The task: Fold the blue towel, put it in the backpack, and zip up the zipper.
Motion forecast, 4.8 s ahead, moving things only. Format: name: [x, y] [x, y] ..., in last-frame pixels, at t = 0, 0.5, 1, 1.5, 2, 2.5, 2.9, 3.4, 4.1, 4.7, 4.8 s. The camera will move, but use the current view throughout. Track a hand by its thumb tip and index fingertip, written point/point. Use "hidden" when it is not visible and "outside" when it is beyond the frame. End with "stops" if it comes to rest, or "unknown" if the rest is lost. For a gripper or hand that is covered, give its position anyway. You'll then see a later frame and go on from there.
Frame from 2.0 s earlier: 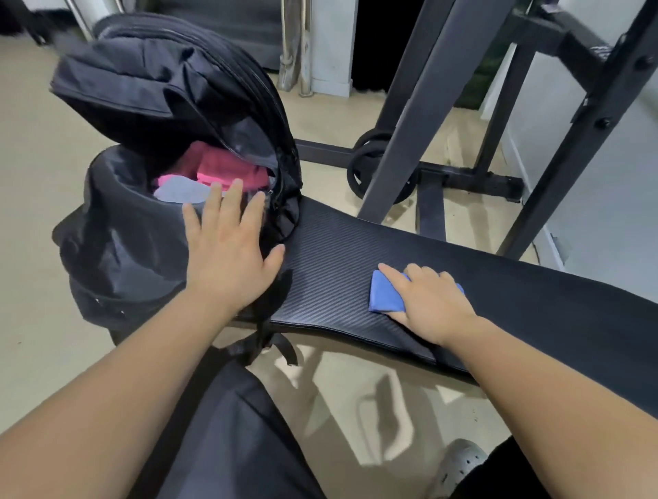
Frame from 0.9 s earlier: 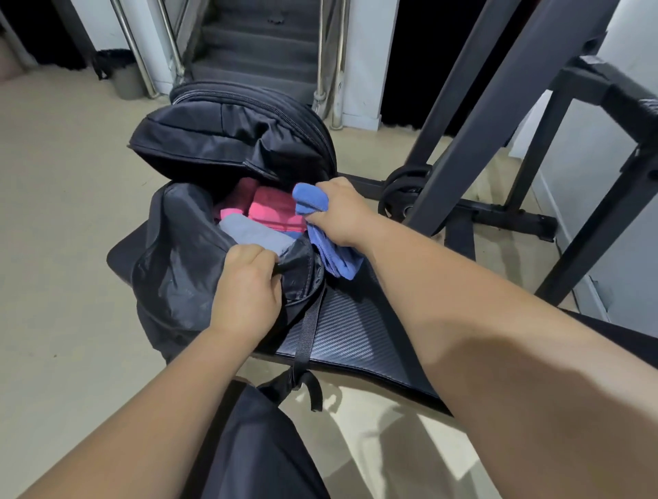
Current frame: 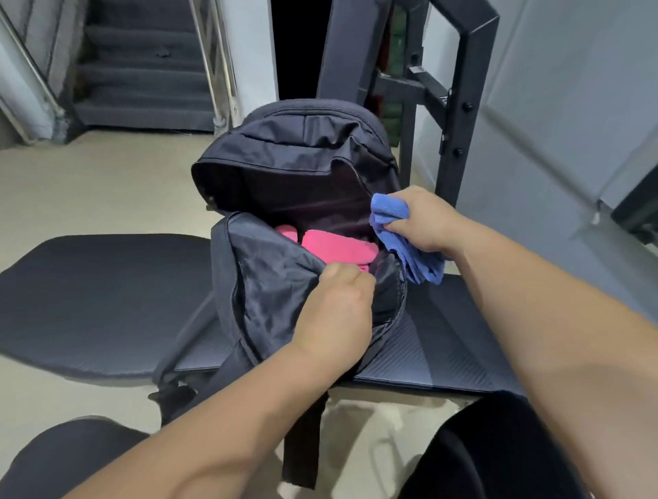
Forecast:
blue towel: [401, 243] [421, 240] [322, 258] [331, 275] [295, 245] [299, 255] [290, 244] [301, 236] [300, 249] [282, 246] [282, 246]
black backpack: [303, 242] [336, 264] [329, 276] [320, 273] [314, 271] [314, 279] [316, 280] [317, 275] [319, 278] [329, 271] [329, 270]
left hand: [356, 309]/[363, 305] [327, 320]/[318, 279] [302, 318]/[301, 297] [306, 322]/[305, 296] [296, 344]/[299, 302] [295, 345]/[298, 307] [293, 349]/[298, 307] [291, 349]/[296, 313] [287, 349]/[293, 312] [361, 338]/[347, 303] [384, 338]/[370, 301]
right hand: [394, 225]/[395, 226] [416, 235]/[421, 226] [301, 266]/[305, 227] [325, 289]/[324, 257] [307, 234]/[310, 234] [305, 263]/[302, 248] [290, 261]/[294, 236] [291, 278]/[282, 243] [291, 288]/[294, 246] [378, 238]/[379, 245] [422, 234]/[418, 242]

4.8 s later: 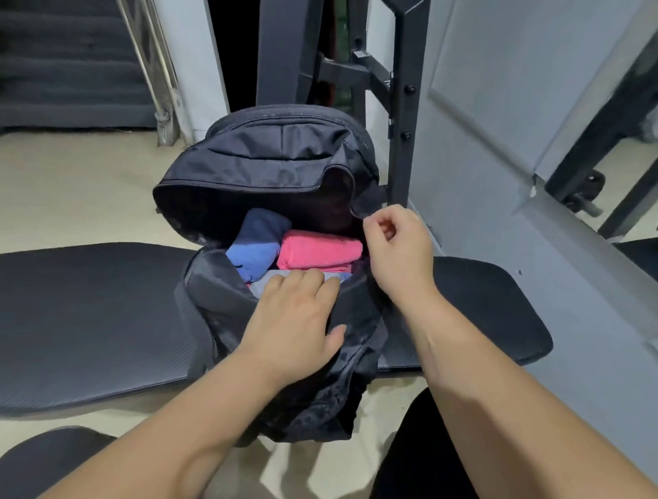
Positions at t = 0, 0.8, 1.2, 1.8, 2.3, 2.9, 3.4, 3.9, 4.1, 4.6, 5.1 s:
black backpack: [278, 265] [248, 266] [246, 267] [254, 265] [258, 264] [261, 264] [268, 254] [269, 252] [274, 245] [277, 249] [283, 242]
left hand: [342, 327]/[327, 292] [297, 305]/[279, 290] [323, 302]/[304, 275] [355, 253]/[348, 248] [333, 241]/[317, 258] [328, 234]/[319, 251] [325, 216]/[309, 239] [335, 208]/[323, 232] [331, 198]/[317, 221] [329, 203]/[333, 225] [331, 171]/[319, 199]
right hand: [371, 219]/[368, 228] [331, 257]/[316, 265] [343, 264]/[345, 267] [355, 249]/[355, 262] [344, 267]/[341, 252] [340, 257]/[345, 261] [351, 247]/[354, 246] [347, 235]/[358, 241] [362, 228]/[368, 235] [357, 232]/[344, 211] [350, 204]/[362, 220]

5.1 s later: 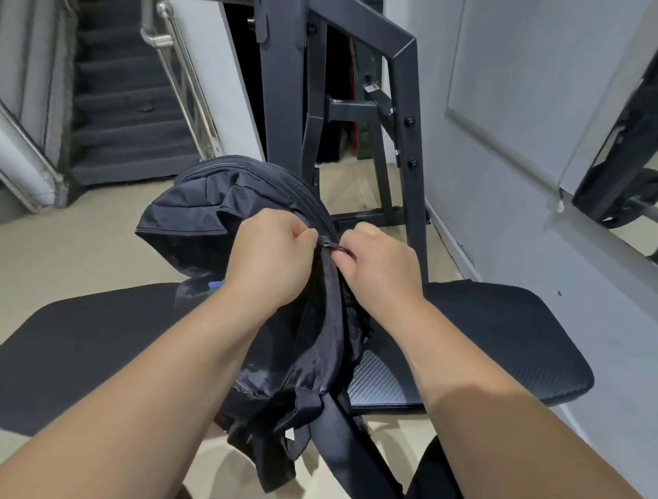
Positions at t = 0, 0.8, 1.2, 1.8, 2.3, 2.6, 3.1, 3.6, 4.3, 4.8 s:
black backpack: [272, 288] [268, 295] [283, 297] [271, 288] [285, 290] [261, 314] [268, 298] [275, 298] [290, 297] [254, 309]
left hand: [310, 222]/[302, 247] [308, 252]/[315, 274] [287, 232]/[296, 248] [241, 228]/[247, 251] [217, 262]/[226, 281] [212, 279]/[218, 296] [186, 271]/[190, 282] [177, 289]/[184, 297] [192, 286]/[197, 289] [172, 254]/[170, 272]
right hand: [337, 247]/[350, 260] [328, 264]/[325, 260] [366, 241]/[370, 245] [258, 250]/[259, 241] [333, 254]/[337, 257] [206, 300]/[227, 263] [263, 264]/[285, 262] [192, 280]/[207, 274] [206, 308]/[217, 307] [165, 294]/[201, 282]

